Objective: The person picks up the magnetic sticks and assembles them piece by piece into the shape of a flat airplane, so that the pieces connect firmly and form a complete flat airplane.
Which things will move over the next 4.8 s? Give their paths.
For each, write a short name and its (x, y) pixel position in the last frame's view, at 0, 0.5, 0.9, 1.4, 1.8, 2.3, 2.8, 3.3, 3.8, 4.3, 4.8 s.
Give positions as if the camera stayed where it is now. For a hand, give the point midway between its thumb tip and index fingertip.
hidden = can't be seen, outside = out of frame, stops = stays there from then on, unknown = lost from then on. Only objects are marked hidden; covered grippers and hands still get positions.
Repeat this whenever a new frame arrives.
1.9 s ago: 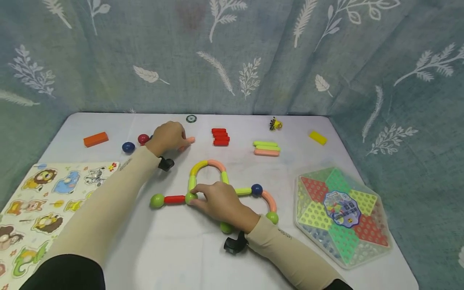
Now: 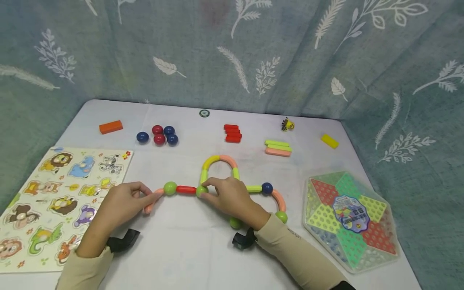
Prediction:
curved pink magnetic stick: (153, 198) (145, 199) (145, 200) (145, 201) (144, 201) (144, 201) (149, 199) (150, 199) (147, 203) stops
blue magnetic ball: (172, 139) (172, 139) (172, 139) (170, 140) (169, 146) (169, 216) (150, 227) (150, 220) stops
magnetic stick airplane assembly: (231, 184) (220, 190) stops
left hand: (148, 195) (148, 196) (148, 196) (149, 197) (150, 198) (150, 198) (151, 199) (151, 197) (141, 203) (142, 217) (144, 217)
right hand: (193, 191) (181, 168) (168, 146) (163, 142) (163, 149) (160, 217) (144, 227) (143, 219) (154, 215) (252, 155) (273, 154)

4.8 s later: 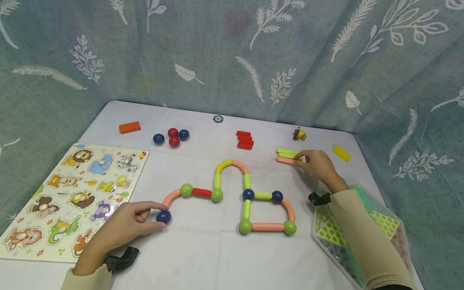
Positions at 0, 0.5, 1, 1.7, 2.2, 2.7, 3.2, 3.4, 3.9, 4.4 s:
blue magnetic ball: (164, 217) (164, 217) (165, 217) (166, 224) stops
long pink magnetic stick: (289, 161) (289, 164) (276, 166) (201, 224) (194, 227) stops
left hand: (158, 216) (158, 216) (158, 216) (160, 223) (162, 226) stops
right hand: (284, 162) (286, 167) (272, 172) (203, 225) (196, 227) (195, 227) (202, 216) (200, 181) (180, 137) (178, 137)

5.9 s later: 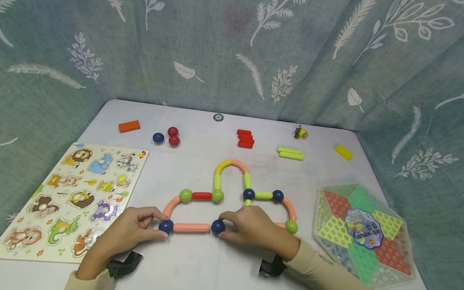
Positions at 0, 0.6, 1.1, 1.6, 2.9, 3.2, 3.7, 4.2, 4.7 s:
short red magnetic stick: (245, 145) (245, 145) (245, 145) (245, 145) (248, 154) (251, 154) (233, 177) (226, 204) (222, 203)
left hand: (159, 227) (161, 225) (159, 221) (159, 221) (208, 223) stops
right hand: (212, 227) (210, 226) (218, 208) (241, 152) (240, 156) (243, 157) (227, 180) (219, 207) (215, 207)

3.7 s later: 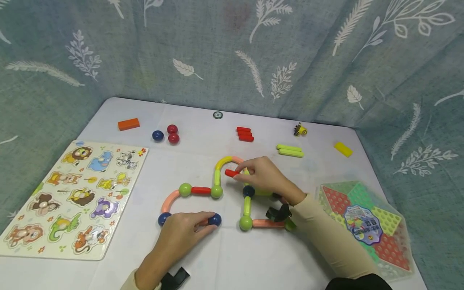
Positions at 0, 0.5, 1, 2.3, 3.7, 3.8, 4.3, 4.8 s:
short red magnetic stick: (233, 174) (225, 201) (222, 201) (215, 206) stops
left hand: (208, 221) (208, 222) (208, 222) (208, 226) (160, 189) (164, 187) (189, 203) (206, 222)
right hand: (227, 177) (219, 204) (215, 204) (202, 190) (205, 231) (206, 235) (240, 225) (240, 221)

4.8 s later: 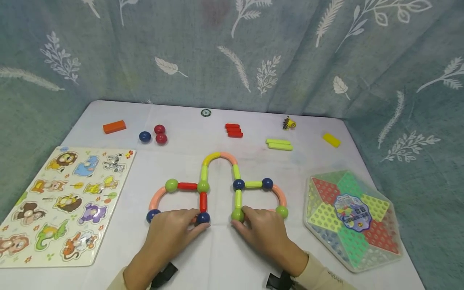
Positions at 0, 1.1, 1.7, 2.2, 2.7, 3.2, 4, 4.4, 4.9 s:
curved pink magnetic stick: (157, 197) (159, 171) stops
blue magnetic ball: (152, 216) (155, 188) stops
blue magnetic ball: (204, 218) (200, 194) stops
short red magnetic stick: (203, 202) (201, 180) stops
long lime magnetic stick: (280, 147) (280, 147) (280, 147) (279, 147) (280, 151) (276, 154) (218, 209) (216, 212) (206, 219)
magnetic stick airplane assembly: (221, 186) (219, 168) stops
left hand: (195, 221) (192, 195) stops
right hand: (229, 218) (223, 196) (232, 187) (272, 149) (274, 152) (268, 160) (213, 213) (210, 216) (202, 224)

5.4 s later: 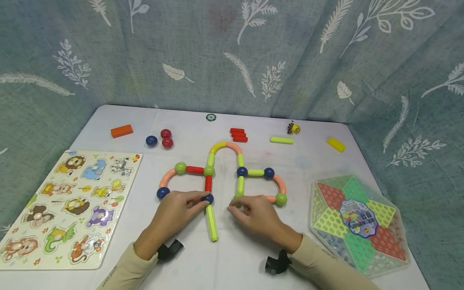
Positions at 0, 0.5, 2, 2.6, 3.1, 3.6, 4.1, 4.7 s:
long lime magnetic stick: (282, 140) (282, 141) (245, 195) (227, 222) (229, 219) (234, 223) stops
left hand: (201, 199) (201, 199) (201, 199) (201, 199) (201, 199) (200, 199) (201, 198) (193, 188)
right hand: (221, 206) (274, 140) (237, 195) (220, 222) (220, 219) (223, 225) stops

